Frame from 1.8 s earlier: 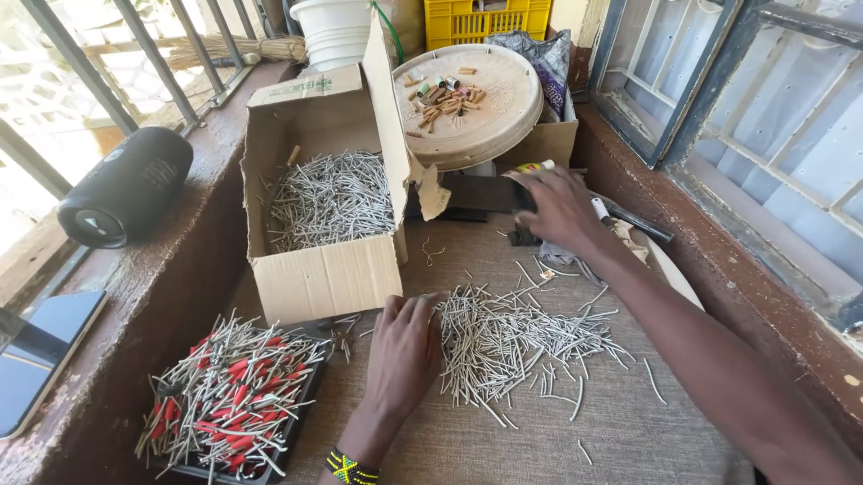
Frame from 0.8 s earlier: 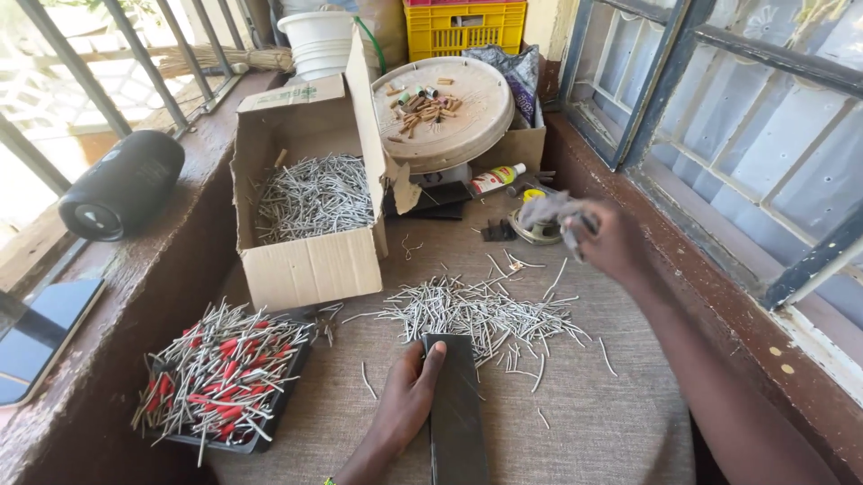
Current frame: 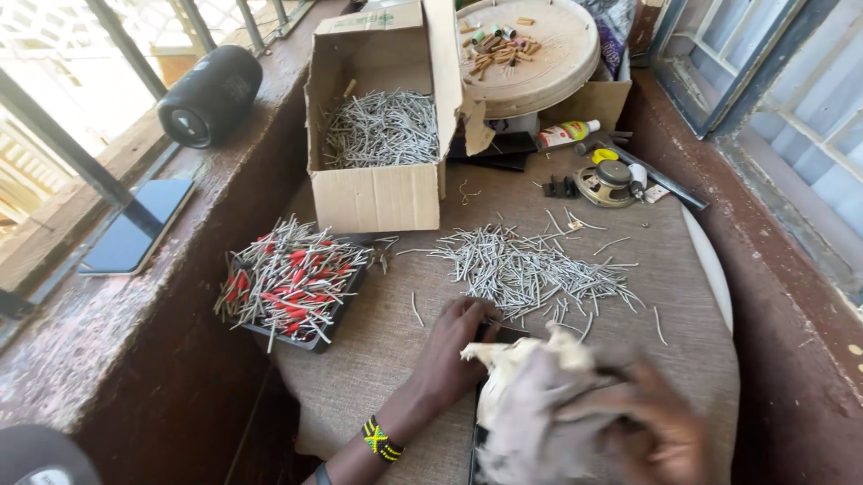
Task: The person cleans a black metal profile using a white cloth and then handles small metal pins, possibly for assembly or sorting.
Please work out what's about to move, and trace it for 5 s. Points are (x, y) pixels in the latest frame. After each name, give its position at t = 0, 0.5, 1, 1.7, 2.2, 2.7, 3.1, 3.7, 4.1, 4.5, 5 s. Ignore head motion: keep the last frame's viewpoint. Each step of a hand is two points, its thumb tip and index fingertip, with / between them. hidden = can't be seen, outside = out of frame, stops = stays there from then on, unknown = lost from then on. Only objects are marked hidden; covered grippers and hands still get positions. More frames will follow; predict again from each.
black metal profile: (485, 411) (507, 374) (502, 388) (503, 427) (503, 361) (505, 353) (501, 430) (510, 352) (506, 378) stops
stained white cloth: (553, 411) (479, 431) (459, 443) (493, 361) (489, 402) (498, 395) (493, 375) (501, 392) (496, 419) (479, 420) (492, 428)
left hand: (498, 329)/(498, 317) (481, 323)/(518, 309) (503, 326)/(519, 322) (506, 328)/(520, 325) (495, 322)/(526, 332) (492, 320)/(526, 323) (502, 335)/(528, 327) (516, 348)/(534, 339) (504, 327)/(536, 340) (507, 317)/(503, 324) (503, 323)/(526, 326)
right hand: (609, 441)/(560, 417) (484, 470)/(508, 465) outside/(452, 473) (522, 376)/(496, 347) (515, 444)/(494, 409) (512, 439)/(515, 408) (525, 408)/(483, 373) (509, 433)/(491, 401) (508, 459)/(471, 438) (512, 463)/(481, 444) (514, 433)/(495, 425)

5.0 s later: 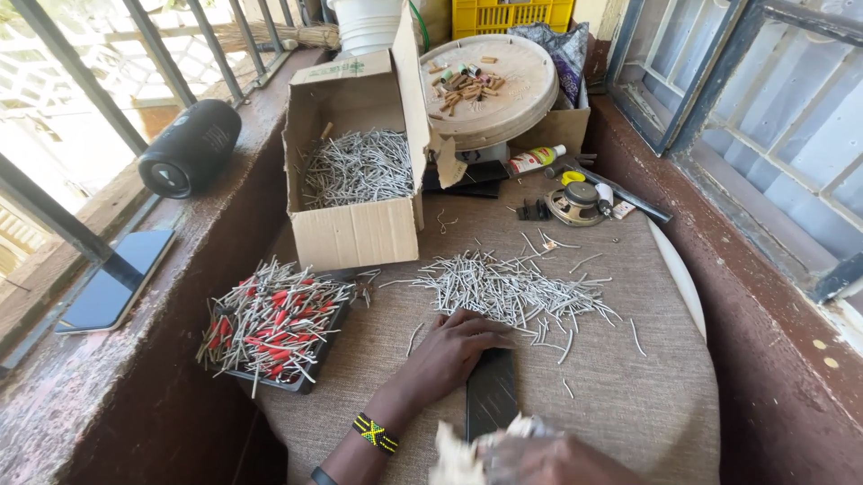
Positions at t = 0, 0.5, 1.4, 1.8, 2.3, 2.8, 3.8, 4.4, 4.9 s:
black metal profile: (494, 407) (497, 463) (497, 433) (499, 411) (504, 416) (511, 462) (498, 447) (496, 440) (498, 437)
stained white cloth: (483, 454) (482, 412) outside (503, 467) (498, 475) (477, 414) (462, 389) (497, 361) (495, 384)
left hand: (487, 347)/(510, 347) (499, 365)/(514, 347) (499, 347)/(495, 340) (499, 339)/(482, 327) (493, 345)/(483, 331) (478, 388)/(515, 370) (441, 350)/(472, 338) (459, 351)/(475, 339) (461, 351)/(477, 339)
right hand: (504, 457)/(486, 450) (514, 436)/(485, 415) outside outside/(514, 482) (526, 481)/(508, 472) (497, 428)/(468, 407) (487, 412)/(464, 381) (497, 389)/(477, 355) (510, 409)/(491, 363)

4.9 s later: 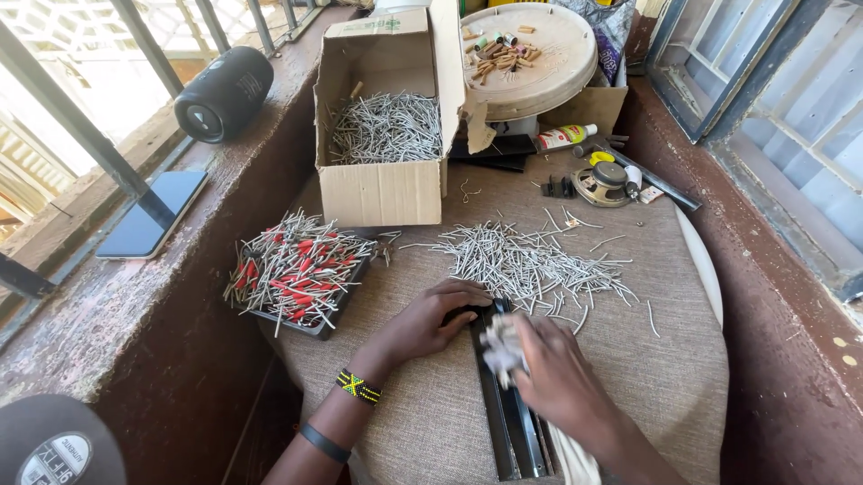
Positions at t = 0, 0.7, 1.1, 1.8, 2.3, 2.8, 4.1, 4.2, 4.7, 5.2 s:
black metal profile: (507, 397) (500, 376) (503, 397) (503, 397) (497, 401) (498, 394) (493, 399) (495, 408) (486, 385) (507, 442)
stained white cloth: (507, 350) (520, 408) (494, 336) (504, 350) (519, 376) (496, 350) (501, 375) (489, 367) (471, 358) (472, 331)
left hand: (478, 314)/(494, 304) (476, 314)/(493, 304) (473, 314)/(487, 304) (475, 315)/(490, 302) (475, 315)/(492, 306) (474, 316)/(493, 307) (466, 313)/(487, 306) (462, 311)/(487, 305) (461, 307)/(486, 306) (469, 313)/(488, 300)
right hand: (519, 375)/(505, 330) (540, 438)/(518, 369) (514, 359)/(497, 303) (512, 378)/(494, 331) (515, 377)/(490, 332) (526, 378)/(500, 352) (512, 374)/(504, 342) (490, 370)/(489, 345) (502, 383)/(487, 372) (497, 350)/(481, 334)

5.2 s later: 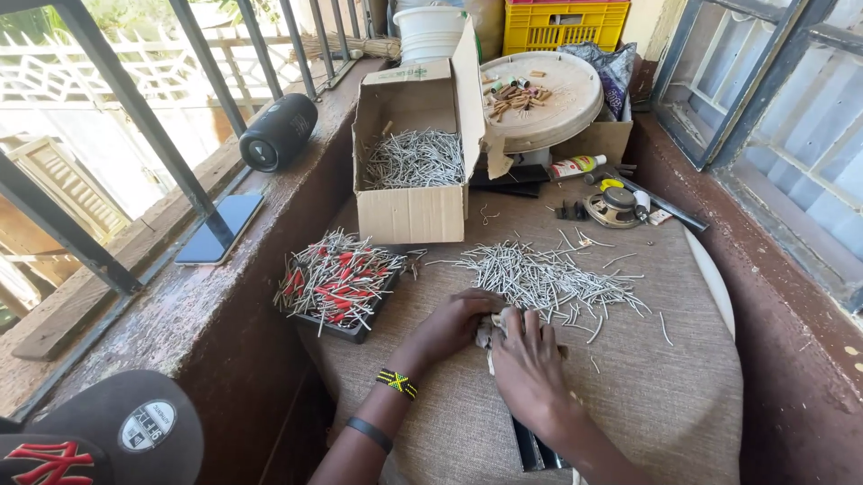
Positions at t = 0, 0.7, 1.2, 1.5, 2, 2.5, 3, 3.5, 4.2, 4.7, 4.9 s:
black metal profile: (530, 438) (517, 351) (526, 427) (514, 343) (527, 374) (522, 388) (530, 379) (517, 387) (524, 402) (526, 378) (526, 378)
stained white cloth: (495, 337) (499, 381) (489, 333) (496, 378) (520, 429) (542, 410) (543, 409) (526, 389) (544, 399) stops
left hand: (492, 318)/(510, 306) (472, 319)/(511, 311) (484, 320)/(504, 309) (462, 324)/(511, 311) (464, 322)/(512, 311) (500, 325)/(515, 312) (502, 325)/(515, 313) (499, 325)/(512, 313) (499, 325)/(511, 314) (436, 278)/(453, 274) (312, 255)/(321, 228)
right hand: (518, 353)/(503, 340) (533, 395)/(517, 380) (512, 341)/(506, 337) (529, 397)/(514, 376) (541, 446)/(545, 435) (529, 352)/(518, 334) (566, 427)/(547, 424) (550, 388)/(521, 348) (526, 319)/(525, 309) (544, 373)/(523, 336) (543, 369)/(526, 336)

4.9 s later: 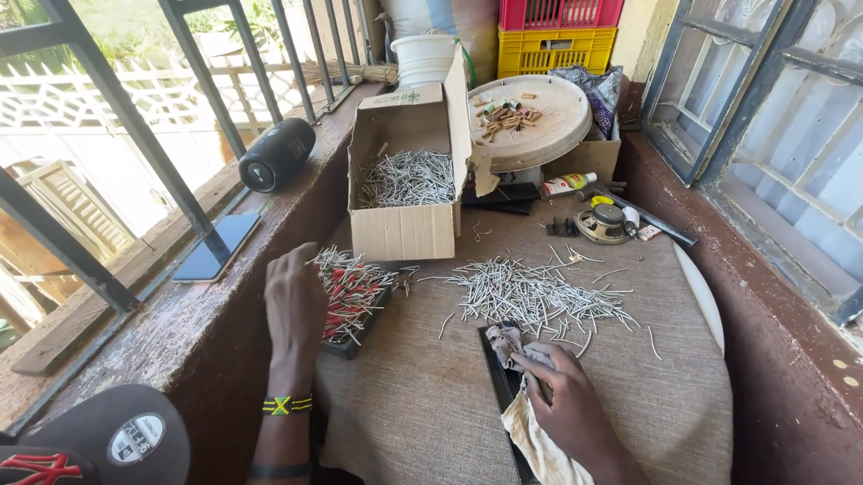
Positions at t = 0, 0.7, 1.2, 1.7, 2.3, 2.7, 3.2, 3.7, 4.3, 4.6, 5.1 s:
black metal profile: (506, 395) (506, 395) (506, 395) (506, 395) (506, 395) (506, 395) (517, 398) (512, 400) (513, 411) (517, 400) (514, 407)
stained white cloth: (527, 411) (528, 404) (530, 409) (534, 407) (534, 409) (532, 409) (547, 391) (538, 377) (546, 402) (562, 437) (548, 426)
metal pin with red sleeve: hidden hidden (484, 346) (502, 360) (408, 315) hidden hidden hidden hidden hidden hidden
left hand: (303, 271)/(313, 245) (342, 293)/(337, 282) (483, 347)/(483, 340) (490, 370)/(489, 349) (404, 325)/(402, 317) (356, 302)/(371, 279) (499, 340)/(496, 313) (499, 347)/(502, 322) stops
right hand: (531, 383)/(513, 350) (524, 364)/(510, 335) (512, 364)/(510, 324) (515, 361)/(516, 350) (516, 363)/(513, 340) (524, 361)/(517, 334) (563, 418)/(538, 390) (566, 410)/(528, 355) (527, 368)/(523, 359) (585, 459)/(561, 452) (573, 406)/(537, 383)

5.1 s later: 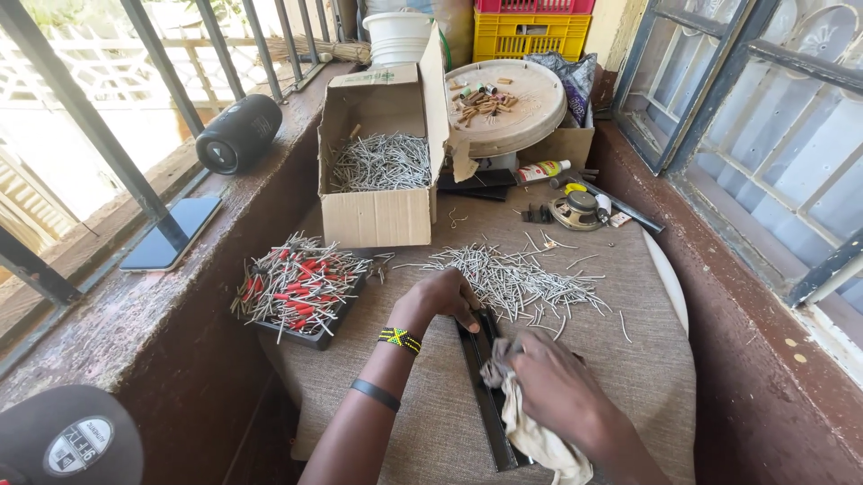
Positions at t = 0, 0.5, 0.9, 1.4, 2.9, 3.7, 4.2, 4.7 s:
black metal profile: (492, 393) (490, 363) (484, 349) (484, 349) (484, 349) (489, 399) (493, 404) (510, 426)
stained white cloth: (526, 411) (498, 414) (492, 397) (490, 396) (497, 401) (512, 402) (498, 381) (477, 380)
left hand: (472, 333)/(477, 309) (477, 332)/(478, 308) (275, 286)/(288, 266) (261, 262)/(258, 249) (390, 293)/(408, 290) (462, 332)/(468, 294) (464, 333)/(465, 309) (448, 330)/(466, 311)
right hand: (550, 390)/(515, 368) (509, 399)/(479, 375) (494, 392)/(478, 358) (500, 393)/(484, 360) (497, 392)/(485, 358) (492, 342)/(490, 353) (495, 352)/(473, 344) (480, 351)/(467, 355)

